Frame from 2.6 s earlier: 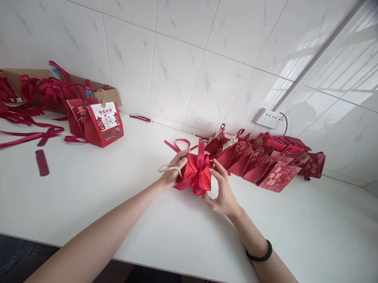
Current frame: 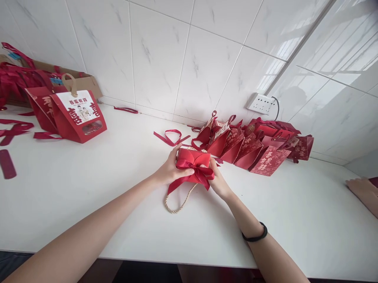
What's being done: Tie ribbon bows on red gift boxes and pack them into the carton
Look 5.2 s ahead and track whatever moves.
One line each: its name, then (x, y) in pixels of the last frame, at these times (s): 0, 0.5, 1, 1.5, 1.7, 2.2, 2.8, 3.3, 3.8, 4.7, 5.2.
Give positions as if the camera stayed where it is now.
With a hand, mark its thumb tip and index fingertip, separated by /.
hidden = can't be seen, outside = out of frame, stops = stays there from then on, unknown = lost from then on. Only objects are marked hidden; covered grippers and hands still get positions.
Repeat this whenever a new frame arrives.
red gift box with ribbon bow and gold rope handle: (193, 164) (191, 164) (187, 159) (188, 159) (187, 159) (187, 159) (192, 164) (192, 164) (196, 163) stops
left hand: (195, 171)/(183, 143) (193, 169)/(184, 148) (191, 160)/(178, 144) (192, 160)/(178, 144) (191, 159)/(177, 144) (191, 160)/(177, 146) (194, 168)/(185, 146) (190, 164)/(179, 148) (187, 158)/(183, 162) (182, 158)/(192, 166) (183, 160)/(189, 164)
right hand: (200, 164)/(201, 156) (201, 165)/(198, 161) (197, 168)/(204, 179) (192, 178)/(200, 187) (190, 181)/(198, 191) (190, 185)/(197, 194) (199, 172)/(205, 174) (202, 165)/(205, 174) (209, 160)/(209, 172) (214, 156)/(217, 170) (215, 156)/(214, 165)

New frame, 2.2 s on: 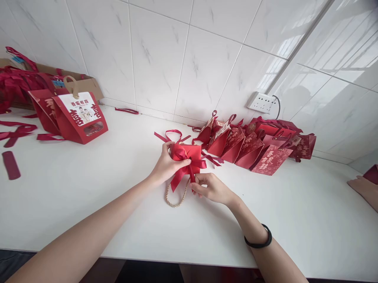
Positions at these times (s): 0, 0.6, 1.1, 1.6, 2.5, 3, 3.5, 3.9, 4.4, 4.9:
red gift box with ribbon bow and gold rope handle: (187, 159) (191, 164) (191, 163) (196, 163) (196, 164) stops
left hand: (190, 159)/(176, 145) (193, 167)/(185, 145) (190, 164)/(178, 148) (186, 158)/(182, 162) (181, 158)/(191, 165) (182, 159)/(188, 163) (193, 164)/(184, 145) (196, 180)/(187, 143) (196, 180)/(192, 146) (196, 172)/(191, 148)
right hand: (189, 184)/(197, 193) (198, 172)/(205, 173) (202, 164)/(204, 173) (208, 159)/(209, 171) (213, 155)/(216, 169) (214, 155)/(214, 164) (213, 156)/(213, 168) (215, 154)/(222, 170) (206, 168)/(204, 166) (201, 168)/(200, 168)

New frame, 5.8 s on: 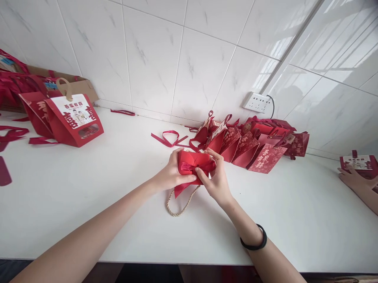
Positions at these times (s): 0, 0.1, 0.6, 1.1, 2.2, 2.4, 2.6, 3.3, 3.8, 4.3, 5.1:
red gift box with ribbon bow and gold rope handle: (195, 167) (195, 166) (193, 167) (186, 161) (187, 163) (188, 165) (190, 166) (191, 161) (189, 159) (189, 159) (193, 159)
left hand: (198, 177)/(186, 151) (199, 176)/(186, 152) (197, 170)/(186, 153) (190, 161)/(177, 150) (192, 165)/(178, 150) (192, 169)/(179, 150) (194, 171)/(181, 151) (189, 165)/(175, 148) (182, 150)/(177, 157) (175, 152)/(167, 163) (185, 157)/(180, 166)
right hand: (199, 168)/(207, 152) (197, 169)/(206, 151) (193, 182)/(207, 146) (204, 162)/(203, 168) (199, 177)/(203, 176) (204, 165)/(207, 171) (209, 159)/(211, 169) (210, 157)/(210, 164) (203, 164)/(207, 173) (206, 159)/(209, 168) (210, 157)/(211, 168)

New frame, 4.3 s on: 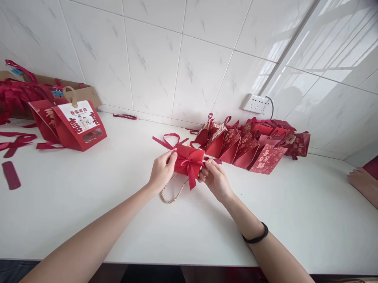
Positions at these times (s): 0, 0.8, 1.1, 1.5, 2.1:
left hand: (176, 154)/(167, 165) (185, 159)/(181, 167) (187, 163)/(188, 168) (188, 165)/(182, 169) (186, 167)/(187, 154)
right hand: (206, 161)/(209, 169) (210, 158)/(212, 169) (208, 160)/(208, 167) (196, 166)/(200, 164) (197, 168)/(204, 162)

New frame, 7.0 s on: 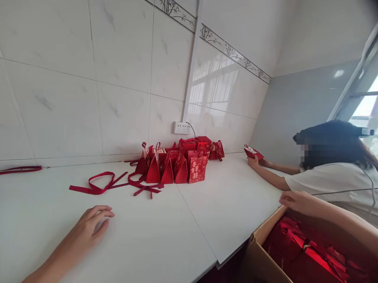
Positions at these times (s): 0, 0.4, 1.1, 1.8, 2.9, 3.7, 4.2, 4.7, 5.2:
red gift box with ribbon bow and gold emblem: (189, 146) (189, 146) (186, 148) (110, 217) (126, 207) (119, 204) (117, 205) (111, 208) (112, 207)
left hand: (107, 219)/(112, 218) (112, 222)/(118, 224) (109, 225)/(118, 225) (88, 200)/(105, 205) (108, 229)/(107, 198) (105, 215)/(103, 206) (97, 218)/(116, 210) (108, 213)/(105, 198) (111, 208)/(98, 190)
right hand: (263, 185)/(267, 188) (200, 157)/(200, 157) (180, 144)/(193, 140) (119, 222)/(130, 183) (135, 201)/(132, 192) (131, 199)/(133, 201) (131, 199)/(132, 203) (125, 207)/(125, 207) (125, 207)/(129, 209)

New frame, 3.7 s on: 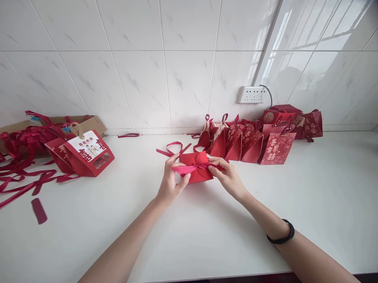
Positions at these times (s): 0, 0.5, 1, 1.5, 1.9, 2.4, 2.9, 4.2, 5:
left hand: (188, 174)/(186, 166) (184, 174)/(197, 172) (191, 173)/(188, 161) (192, 169)/(178, 153) (193, 170)/(178, 153) (192, 171)/(179, 154) (191, 169)/(180, 156) (199, 178)/(178, 152) (183, 166)/(176, 176)
right hand: (208, 165)/(208, 168) (208, 166)/(207, 169) (204, 172)/(203, 172) (205, 172)/(207, 174) (206, 169)/(208, 174) (206, 171)/(210, 174) (200, 186)/(199, 190) (208, 165)/(212, 176) (209, 164)/(212, 175)

